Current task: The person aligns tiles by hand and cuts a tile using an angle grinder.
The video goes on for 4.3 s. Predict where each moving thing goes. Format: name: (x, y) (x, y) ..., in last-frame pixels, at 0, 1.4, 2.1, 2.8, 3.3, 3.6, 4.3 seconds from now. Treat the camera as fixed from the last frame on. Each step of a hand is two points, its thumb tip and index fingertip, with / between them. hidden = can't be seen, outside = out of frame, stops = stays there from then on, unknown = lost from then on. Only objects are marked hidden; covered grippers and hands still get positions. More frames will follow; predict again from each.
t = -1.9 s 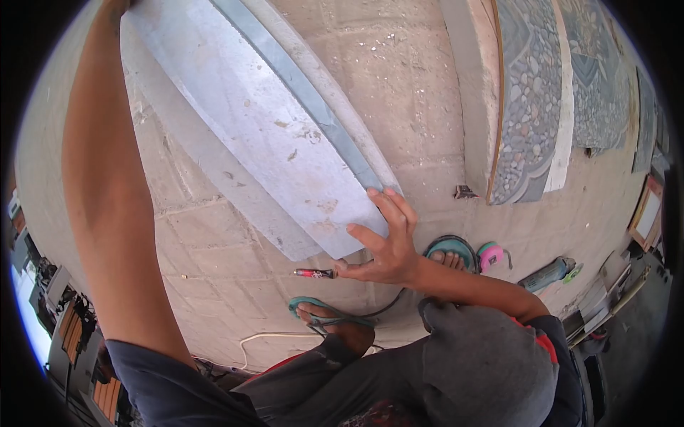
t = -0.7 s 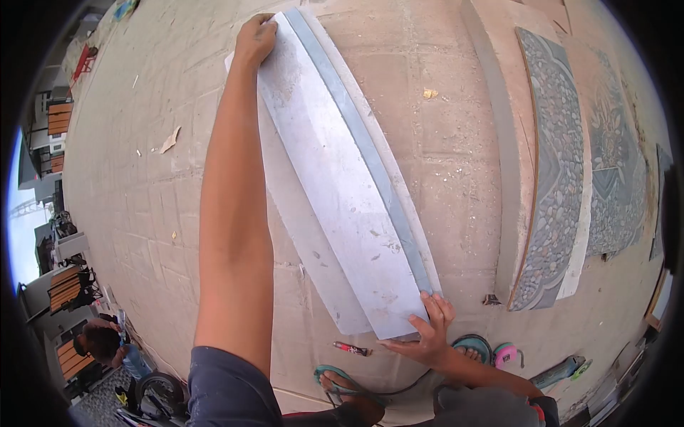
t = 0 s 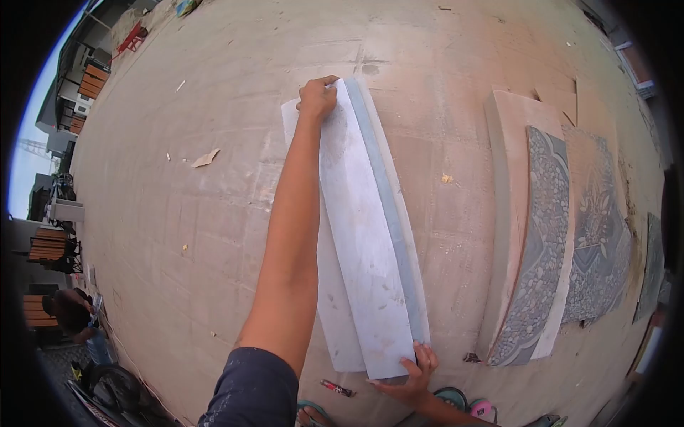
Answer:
long white tile strip: (361, 230) (364, 230) (366, 245) (364, 238) (365, 225) (362, 227) (364, 239)
left hand: (333, 87)/(337, 78) (341, 89)/(341, 79) (339, 160)/(303, 139) (318, 182)/(299, 172) (326, 144)/(319, 134) (325, 145)/(319, 133) (337, 151)/(306, 134)
right hand: (371, 379)/(401, 361) (369, 378)/(401, 360) (370, 378)/(402, 359) (419, 252)/(428, 225) (369, 132)/(369, 120) (365, 133)/(363, 121) (418, 146)/(420, 125)

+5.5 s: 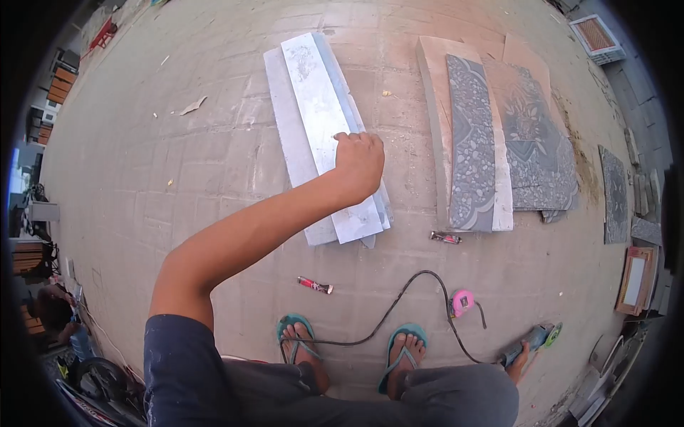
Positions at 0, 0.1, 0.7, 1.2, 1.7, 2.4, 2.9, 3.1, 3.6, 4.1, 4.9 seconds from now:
teal angle grinder with green disc: (528, 344) (531, 344) (573, 171) (483, 23) (433, 33) (348, 47) (340, 50) (340, 49) (339, 52) (335, 45) (341, 58)
left hand: (372, 188)/(369, 145) (431, 251)/(417, 222) (604, 120)/(553, 131) (455, 101)/(423, 62) (446, 92)/(413, 61) (337, 138)/(315, 90) unknown
right hand: (524, 341)/(518, 341) (525, 342)/(521, 339) (554, 195)/(526, 161) (457, 10)/(446, 27) (416, 29)/(414, 40) (338, 52)/(347, 59) (327, 54)/(338, 60) (328, 53)/(337, 59) (327, 54)/(338, 60) (323, 49)/(333, 54) (329, 63)/(339, 69)

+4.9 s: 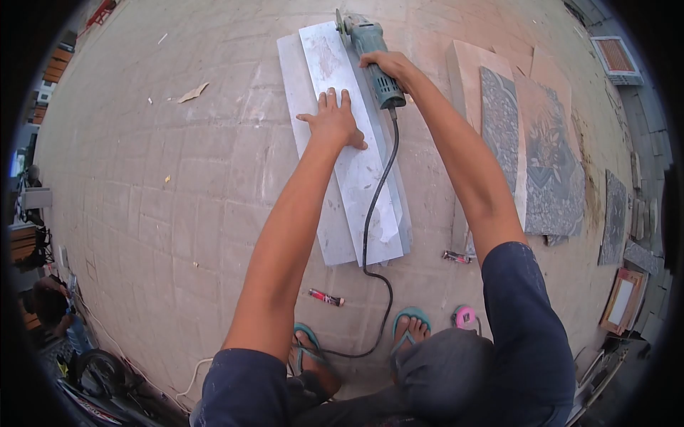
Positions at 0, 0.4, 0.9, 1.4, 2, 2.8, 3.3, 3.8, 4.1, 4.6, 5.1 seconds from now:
teal angle grinder with green disc: (375, 61) (380, 74) (389, 95) (400, 120) (406, 143) (416, 179) (420, 198) (424, 217) (425, 225) (429, 243) (430, 252)
right hand: (361, 65)/(370, 72) (366, 78)/(375, 85) (374, 100)/(383, 105) (384, 125)/(394, 128) (392, 149)/(402, 153) (404, 191)/(414, 187) (409, 210)/(419, 199) (412, 229)/(425, 216) (413, 238)/(425, 223) (416, 255)/(428, 237) (419, 262)/(429, 243)

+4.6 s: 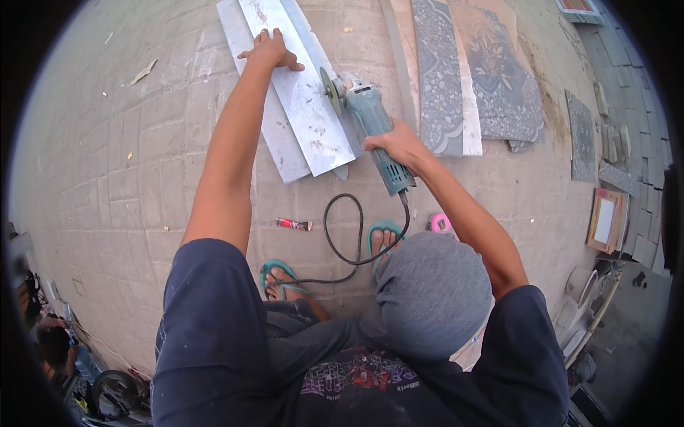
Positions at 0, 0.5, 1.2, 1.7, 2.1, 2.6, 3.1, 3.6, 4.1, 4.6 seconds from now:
long white tile strip: (296, 78) (296, 78) (296, 78) (296, 78) (296, 78) (296, 78) (263, 88) (192, 172) stops
teal angle grinder with green disc: (378, 136) (381, 144) (353, 83) (325, 25) outside outside (515, 27) (535, 73) (521, 67) (524, 75)
left hand: (299, 69)/(276, 29) (298, 70)/(275, 30) (300, 72)/(270, 31) (300, 72)/(269, 32) (300, 72)/(269, 32) (306, 60)/(267, 34) (285, 78)/(247, 64) (203, 157)/(173, 151) (513, 156)/(521, 83) (505, 123)/(528, 102)
right hand: (366, 146)/(377, 134) (370, 153)/(380, 139) (341, 90)/(354, 90) (312, 31)/(322, 37) outside outside (504, 13)/(495, 22) (531, 63)/(521, 71) (513, 55)/(495, 58) (517, 69)/(498, 69)

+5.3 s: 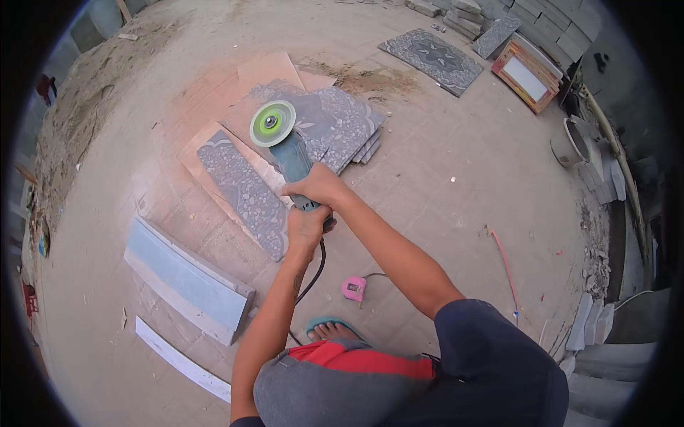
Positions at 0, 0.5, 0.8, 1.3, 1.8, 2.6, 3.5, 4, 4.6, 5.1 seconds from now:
long light blue tile: (187, 280) (181, 274) (183, 272) (181, 256) (190, 250) (185, 258) (181, 269) (181, 269) (180, 259) (184, 256)
teal angle grinder with green disc: (294, 165) (406, 198) (423, 208) (426, 210) (425, 208) (423, 211) (421, 193) (401, 192) (402, 208) (397, 206)
left hand: (331, 203)/(331, 206) (190, 251)/(166, 264) (185, 257)/(162, 271) (187, 239)/(162, 249) (192, 238)/(169, 244) (174, 264)/(184, 273) (240, 326)/(215, 318) (220, 320)/(200, 313) (192, 248)/(168, 254) (196, 245)/(171, 253)
right hand: (287, 189)/(301, 185) (399, 211)/(403, 210) (415, 212)/(417, 215) (418, 214)/(420, 216) (416, 215)/(417, 217) (418, 220)/(421, 221) (414, 204)/(418, 200) (398, 203)/(402, 201) (396, 222)/(402, 214) (390, 222)/(397, 215)

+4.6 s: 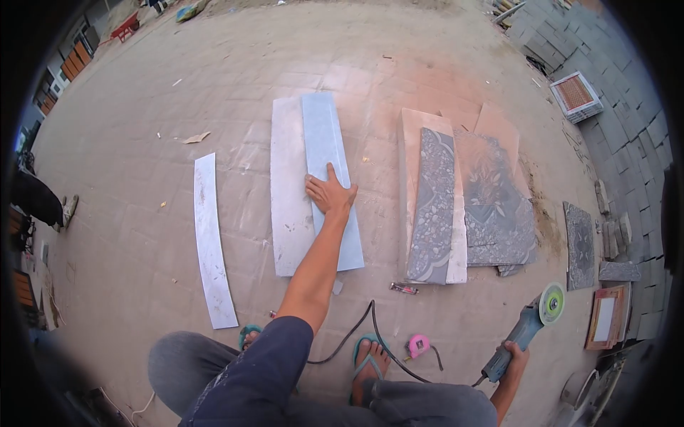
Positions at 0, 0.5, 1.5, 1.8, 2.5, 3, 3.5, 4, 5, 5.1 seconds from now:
teal angle grinder with green disc: (518, 338) (517, 335) (508, 323) (506, 315) (478, 227) (443, 98) (399, 108) (408, 128) (371, 135) (372, 135)
left hand: (354, 186)/(327, 163) (357, 187)/(330, 164) (362, 188)/(326, 163) (363, 186)/(324, 161) (491, 230)/(484, 228) (443, 182)/(420, 110) (393, 160)/(383, 115) (331, 172)/(318, 150) (332, 179)/(321, 163) (333, 180)/(322, 163)
right hand: (510, 343)/(511, 340) (507, 340)/(508, 337) (500, 329)/(499, 325) (498, 324)/(497, 318) (473, 248)/(467, 241) (435, 86)/(422, 97) (394, 100)/(391, 110) (396, 125)/(396, 134) (360, 137)/(363, 143) (360, 139)/(364, 145)

